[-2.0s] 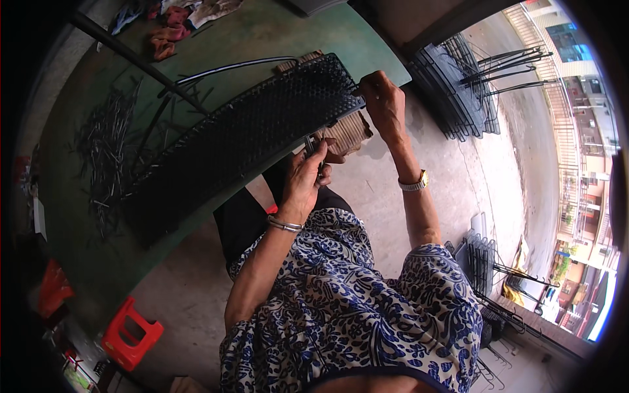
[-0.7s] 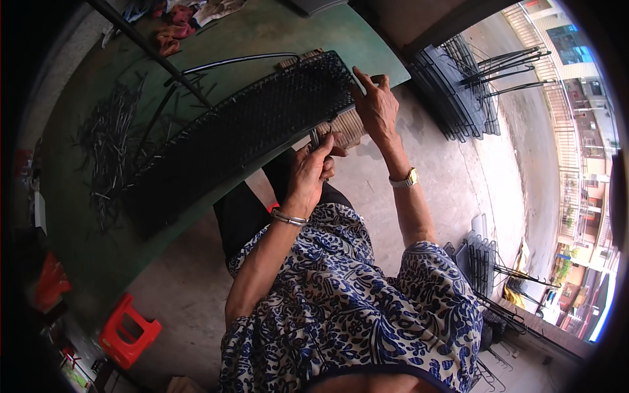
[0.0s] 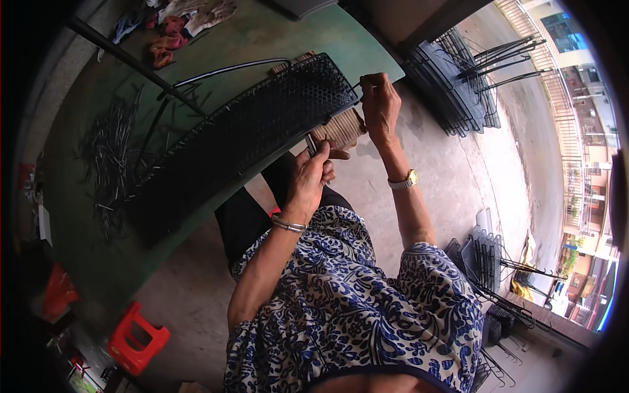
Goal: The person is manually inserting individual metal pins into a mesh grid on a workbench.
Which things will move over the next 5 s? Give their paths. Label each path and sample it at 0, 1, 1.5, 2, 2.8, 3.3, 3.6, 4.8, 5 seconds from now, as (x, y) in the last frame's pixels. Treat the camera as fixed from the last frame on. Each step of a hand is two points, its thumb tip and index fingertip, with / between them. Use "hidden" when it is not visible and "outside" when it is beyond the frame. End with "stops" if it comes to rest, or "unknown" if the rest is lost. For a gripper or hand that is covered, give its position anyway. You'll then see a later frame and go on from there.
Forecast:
small bunch of metal pins: (312, 145) (300, 139) (315, 139) (318, 148) (318, 148) (317, 144) (315, 143) (315, 147) (315, 150)
single metal pin: hidden hidden hidden (328, 130) (352, 86) (351, 85) (351, 83) hidden hidden
left hand: (328, 141)/(334, 143) (310, 133)/(314, 137) (323, 133)/(334, 137) (332, 141)/(339, 143) (329, 139)/(336, 149) (326, 139)/(337, 151) (322, 141)/(334, 152) (327, 140)/(338, 145) (331, 140)/(339, 144)
right hand: (366, 80)/(368, 79) (357, 82)/(358, 80) (342, 85)/(344, 81) (335, 132)/(333, 133) (359, 84)/(363, 82) (357, 84)/(360, 82) (356, 84)/(356, 82) (346, 93)/(347, 86) (338, 129)/(339, 125)

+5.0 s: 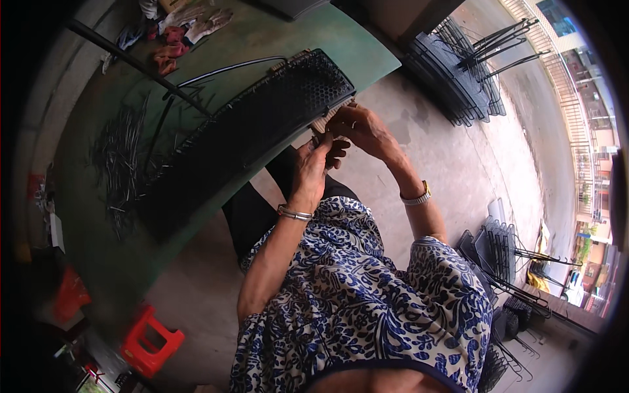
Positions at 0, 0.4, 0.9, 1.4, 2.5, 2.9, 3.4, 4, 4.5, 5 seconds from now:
small bunch of metal pins: (316, 141) (320, 137) (320, 138) (320, 137) (322, 138) (319, 136) (319, 129) (329, 139) (329, 138) hidden
single metal pin: hidden hidden hidden hidden hidden hidden hidden (335, 137) (329, 126) (351, 83)
left hand: (330, 130)/(340, 134) (331, 132)/(337, 140) (333, 130)/(340, 137) (328, 129)/(340, 134) (310, 117)/(321, 114) (305, 117)/(316, 113) (305, 115)/(318, 110) (326, 139)/(332, 137) (328, 136)/(336, 141) (328, 141)/(331, 144)
right hand: (337, 120)/(338, 116) (362, 81)/(363, 77) (349, 84)/(348, 80) (363, 91)/(363, 91) (354, 85)/(351, 82) (350, 82)/(351, 78) (326, 131)/(325, 128) (341, 135)/(339, 135) (333, 124)/(328, 122) (357, 86)/(354, 79)

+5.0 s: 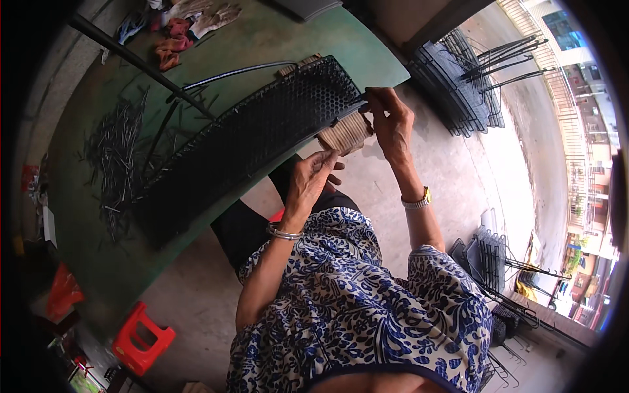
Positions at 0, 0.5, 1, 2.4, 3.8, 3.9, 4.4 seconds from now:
single metal pin: (363, 95) (357, 87) (350, 89) hidden hidden hidden hidden
left hand: (335, 154)/(337, 155) (316, 169)/(322, 171) (234, 198)/(245, 193) (201, 190)/(214, 183) (151, 211)/(168, 210) (132, 214)/(147, 212) (137, 199)/(109, 193)
right hand: (369, 99)/(367, 91) (364, 92)/(362, 85) (357, 96)/(353, 89) (373, 101)/(373, 105) (281, 139)/(287, 149) (265, 148)/(271, 155) (209, 198)/(215, 201)

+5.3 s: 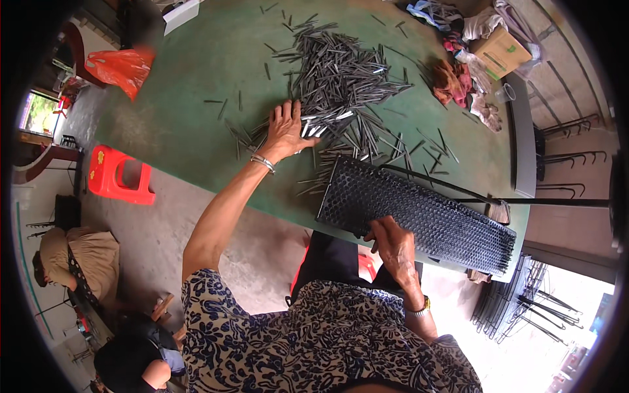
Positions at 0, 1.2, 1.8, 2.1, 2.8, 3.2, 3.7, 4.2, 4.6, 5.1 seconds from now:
large bundle of metal pins: (307, 124) (298, 78) (282, 98) (301, 95) (303, 104) (307, 89) (303, 92) (305, 97) (266, 89) (284, 111)
left hand: (315, 143)/(294, 99) (301, 91)/(296, 82) (298, 102)/(292, 99) (309, 118)/(293, 103) (309, 114)/(303, 113) (300, 72)/(321, 73) (292, 70)/(297, 74) (302, 82)/(310, 85) (285, 87)/(285, 92) (300, 126)/(291, 119)
right hand: (375, 224)/(374, 230) (258, 165)/(240, 153) (301, 110)/(301, 85) (275, 113)/(294, 87) (303, 69)/(301, 77) (301, 67)/(296, 62) (307, 93)/(300, 73) (328, 90)/(316, 87) (298, 138)/(290, 129) (290, 112)/(304, 96)

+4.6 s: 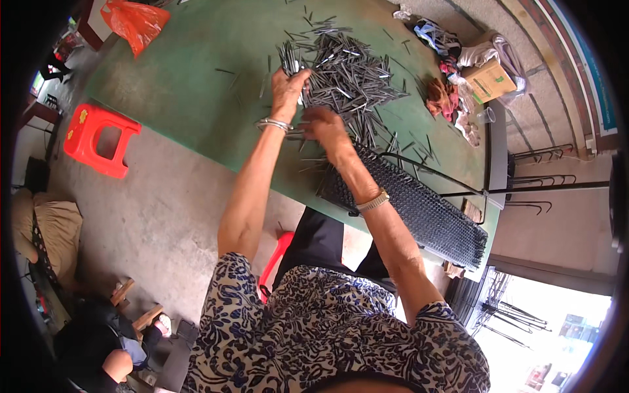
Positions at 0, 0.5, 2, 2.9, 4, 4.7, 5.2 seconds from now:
large bundle of metal pins: (292, 67) (305, 91) (295, 129) (347, 190) (358, 210) stops
single metal pin: hidden hidden hidden (364, 164) (372, 143) stops
left hand: (311, 70)/(308, 74) (316, 108)/(308, 100) (307, 129)/(300, 127) (365, 200)/(360, 201) (375, 212)/(375, 212) (375, 216)/(374, 216) (375, 217)/(374, 217)
right hand: (310, 120)/(302, 110) (316, 90)/(325, 82) (385, 139)/(381, 137) (372, 165)/(366, 161) (376, 142)/(376, 140) (378, 141)/(378, 138) (376, 140)/(376, 134)

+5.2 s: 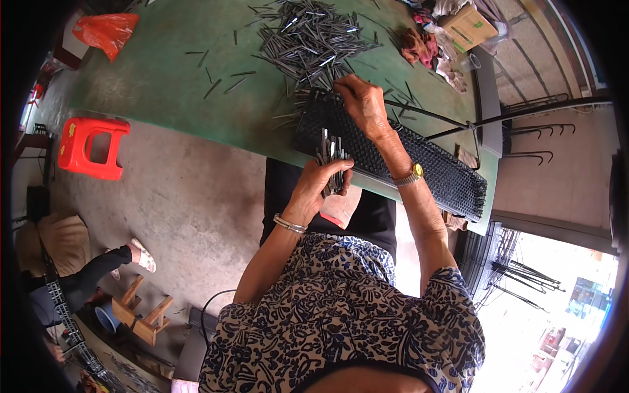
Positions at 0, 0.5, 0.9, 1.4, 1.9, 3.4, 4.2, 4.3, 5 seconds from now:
large bundle of metal pins: (332, 158) (333, 161) (335, 160) (333, 158) (333, 158) (333, 162) (318, 142) (320, 146) (317, 149)
single metal pin: hidden hidden hidden hidden hidden hidden hidden (341, 131) (356, 98)
left hand: (349, 162)/(351, 164) (350, 163)/(351, 166) (352, 163)/(352, 165) (351, 161)/(351, 166) (352, 162)/(348, 167) (351, 164)/(349, 170) (329, 136)/(334, 135) (333, 141)/(338, 142) (328, 142)/(334, 139)
right hand: (339, 86)/(339, 80) (340, 87)/(340, 85) (333, 88)/(333, 85) (327, 90)/(326, 84) (333, 110)/(330, 102) (349, 92)/(355, 87) (353, 139)/(353, 134) (351, 129)/(346, 130) (359, 101)/(358, 98)

